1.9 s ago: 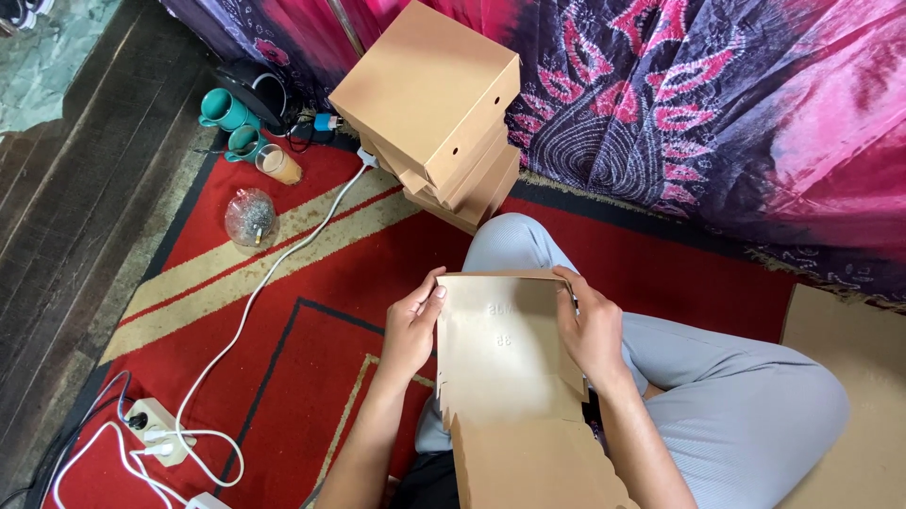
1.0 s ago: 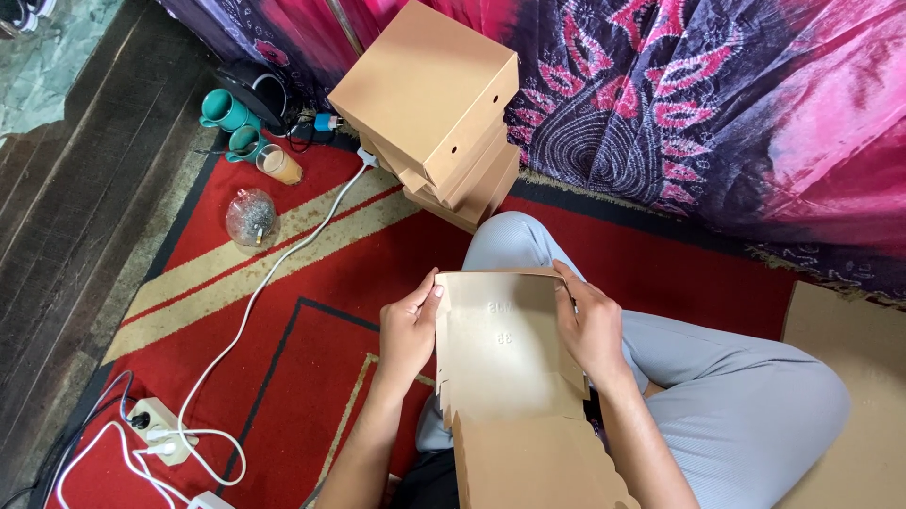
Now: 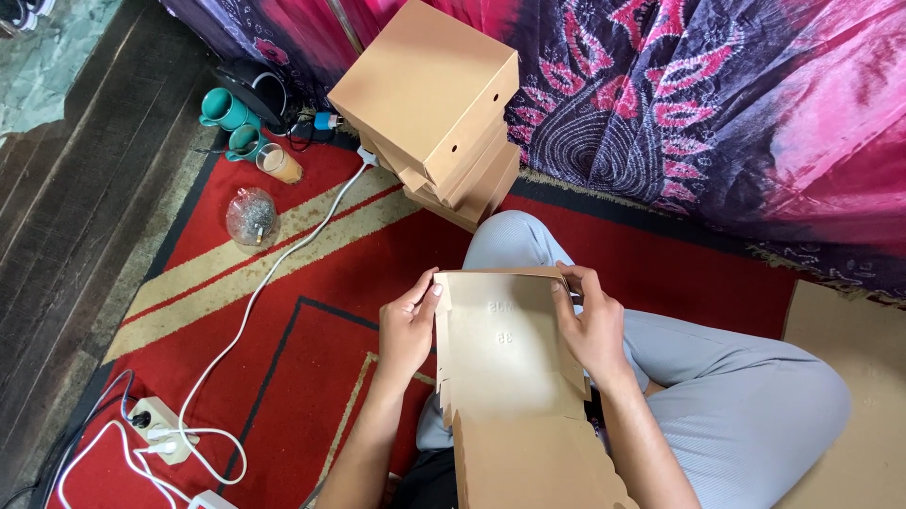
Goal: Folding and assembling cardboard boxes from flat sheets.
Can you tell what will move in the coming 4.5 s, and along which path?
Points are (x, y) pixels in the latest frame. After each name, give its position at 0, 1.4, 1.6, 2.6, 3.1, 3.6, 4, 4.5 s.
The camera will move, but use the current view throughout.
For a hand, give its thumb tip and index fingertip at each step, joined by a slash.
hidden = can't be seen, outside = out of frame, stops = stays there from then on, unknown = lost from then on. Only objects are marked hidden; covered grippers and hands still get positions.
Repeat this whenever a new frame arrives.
left hand: (437, 289)/(436, 269) (435, 290)/(436, 279) (436, 287)/(439, 278) (504, 249)/(521, 248) (498, 227)/(506, 224) (509, 242)/(518, 240) (513, 268)/(518, 268) (496, 256)/(518, 248)
right hand: (557, 287)/(561, 274) (566, 282)/(561, 272) (564, 283)/(561, 277) (550, 298)/(545, 264) (546, 299)/(539, 272) (541, 298)/(537, 277) (552, 290)/(567, 269) (556, 292)/(563, 272)

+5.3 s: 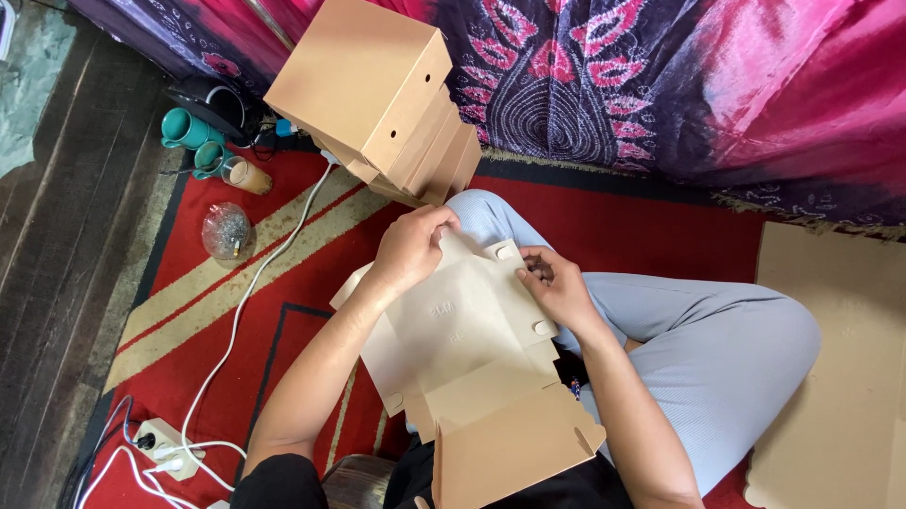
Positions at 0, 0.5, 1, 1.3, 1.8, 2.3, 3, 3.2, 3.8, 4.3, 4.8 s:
left hand: (437, 236)/(455, 234) (484, 255)/(490, 252) (475, 228)/(476, 272) (483, 234)/(470, 254) (482, 269)/(486, 263) (490, 272)/(490, 266) (501, 272)/(498, 267) (503, 276)/(498, 269) stops
right hand: (520, 275)/(517, 256) (533, 272)/(535, 254) (521, 284)/(514, 267) (516, 291)/(506, 271) (522, 282)/(515, 263) (516, 284)/(508, 262) (524, 281)/(511, 261) (516, 268)/(512, 266) (508, 266)/(514, 270) stops

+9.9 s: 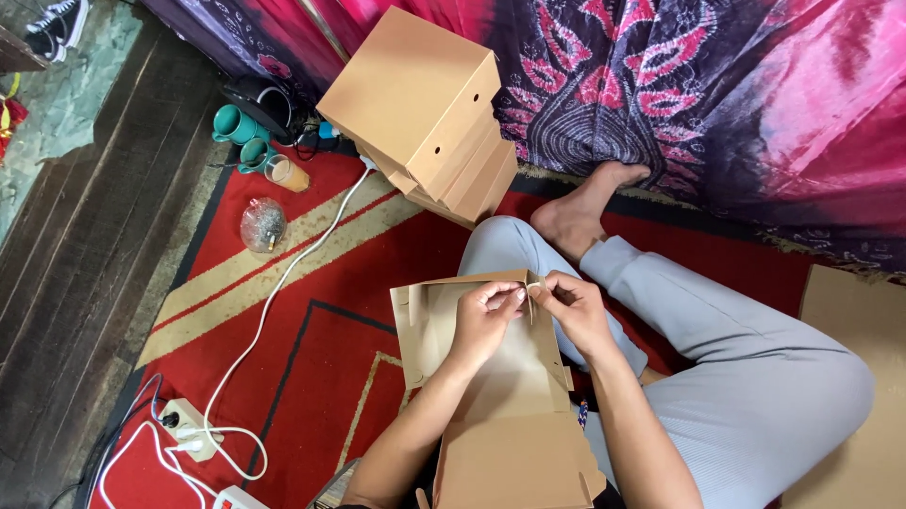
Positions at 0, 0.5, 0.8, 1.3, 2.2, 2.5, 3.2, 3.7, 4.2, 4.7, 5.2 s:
brown cardboard box blank with hinged lid: (503, 394) (502, 392) (503, 392) (511, 403) (510, 456) (511, 462) (492, 419) (502, 405) (513, 397) stops
left hand: (525, 293)/(523, 287) (528, 295)/(524, 289) (532, 300)/(527, 292) (540, 315)/(539, 307) (545, 375)/(541, 361) (550, 388)/(549, 371) (525, 339)/(526, 329) (538, 321)/(540, 310) (554, 316)/(559, 305) (553, 310)/(562, 319) (561, 304)/(570, 309)
right hand: (529, 291)/(539, 308) (532, 292)/(541, 305) (537, 297)/(546, 308) (552, 315)/(564, 324) (549, 363)/(567, 381) (552, 379)/(568, 396) (532, 338)/(548, 356) (553, 322)/(561, 329) (559, 317)/(564, 322) (556, 317)/(559, 312) (567, 302)/(565, 303)

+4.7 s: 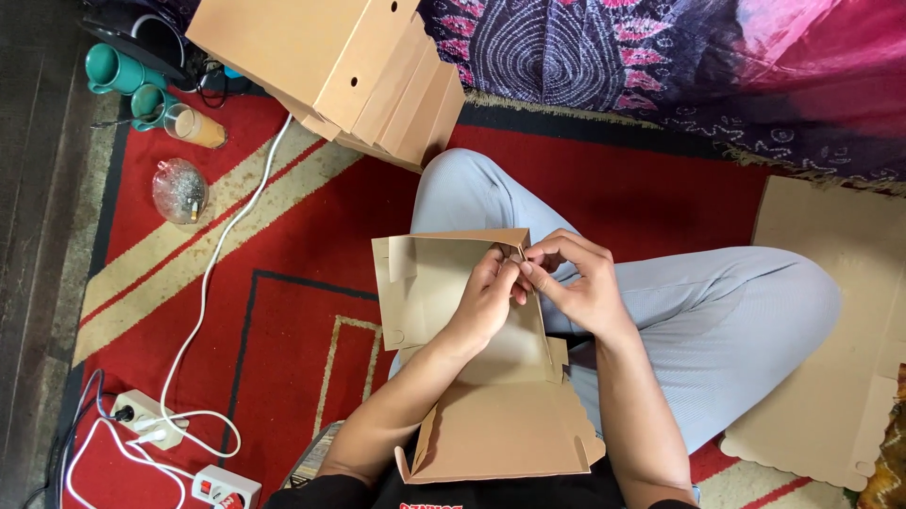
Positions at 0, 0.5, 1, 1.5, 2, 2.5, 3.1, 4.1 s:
brown cardboard box blank with hinged lid: (484, 356) (482, 350) (485, 347) (482, 347) (484, 345) (477, 344) (485, 368) (501, 367)
left hand: (518, 255)/(527, 264) (526, 247)/(535, 251) (527, 242)/(536, 248) (522, 250)/(528, 245) (497, 277)/(504, 260) (380, 262)/(368, 251) (418, 280)/(420, 276) (478, 277)/(473, 274)
right hand: (522, 265)/(525, 259) (532, 246)/(530, 248) (537, 243)/(537, 245) (538, 242)/(540, 244) (536, 244)/(540, 244) (539, 245)/(540, 244) (476, 287)/(472, 275) (485, 296)/(490, 276)

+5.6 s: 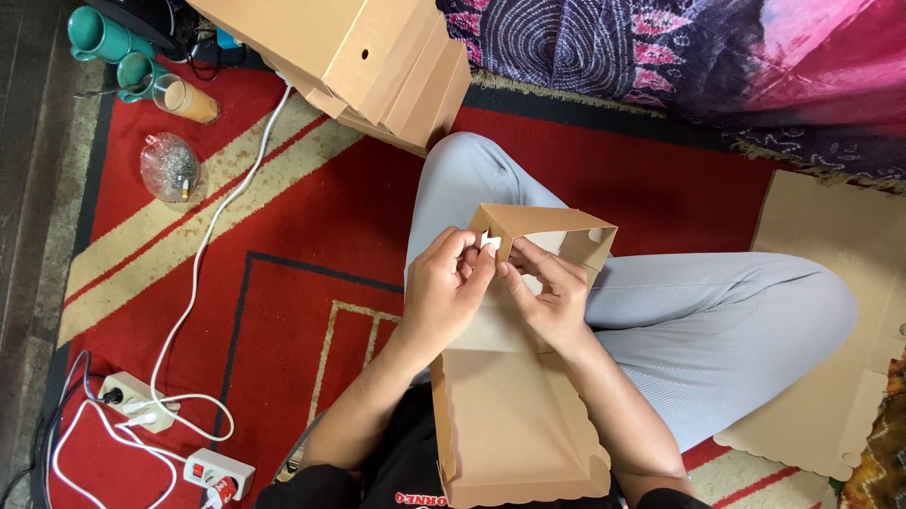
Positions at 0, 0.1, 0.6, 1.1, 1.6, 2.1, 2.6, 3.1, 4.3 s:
left hand: (492, 248)/(486, 255) (490, 247)/(485, 254) (492, 247)/(485, 262) (489, 246)/(481, 260) (496, 248)/(485, 264) (498, 250)/(487, 263) (495, 247)/(485, 259) (496, 256)/(486, 264) (513, 258)/(497, 236)
right hand: (503, 266)/(513, 238) (505, 267)/(512, 238) (503, 263)/(510, 236) (505, 265)/(512, 237) (516, 254)/(515, 240) (516, 251)/(532, 217) (515, 252)/(540, 210) (511, 254)/(535, 209) (528, 245)/(546, 228)

